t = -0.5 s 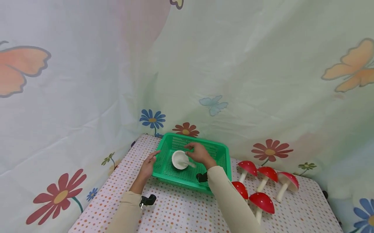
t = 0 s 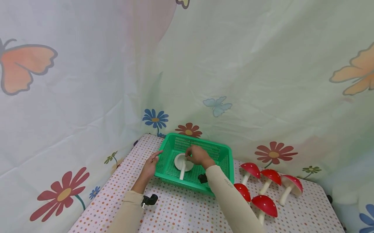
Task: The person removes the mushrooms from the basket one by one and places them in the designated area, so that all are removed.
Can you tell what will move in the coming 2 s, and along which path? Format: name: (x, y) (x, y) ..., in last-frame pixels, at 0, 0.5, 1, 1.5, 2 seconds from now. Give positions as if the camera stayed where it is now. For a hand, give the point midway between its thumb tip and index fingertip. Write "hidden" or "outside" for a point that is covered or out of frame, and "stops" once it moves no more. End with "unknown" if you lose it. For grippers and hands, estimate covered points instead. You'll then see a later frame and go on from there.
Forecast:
red and white toy mushroom: (183, 164) (185, 166) (190, 160) (214, 150) (266, 173)
right hand: (194, 157) (194, 158) (205, 154) (235, 149) (289, 173)

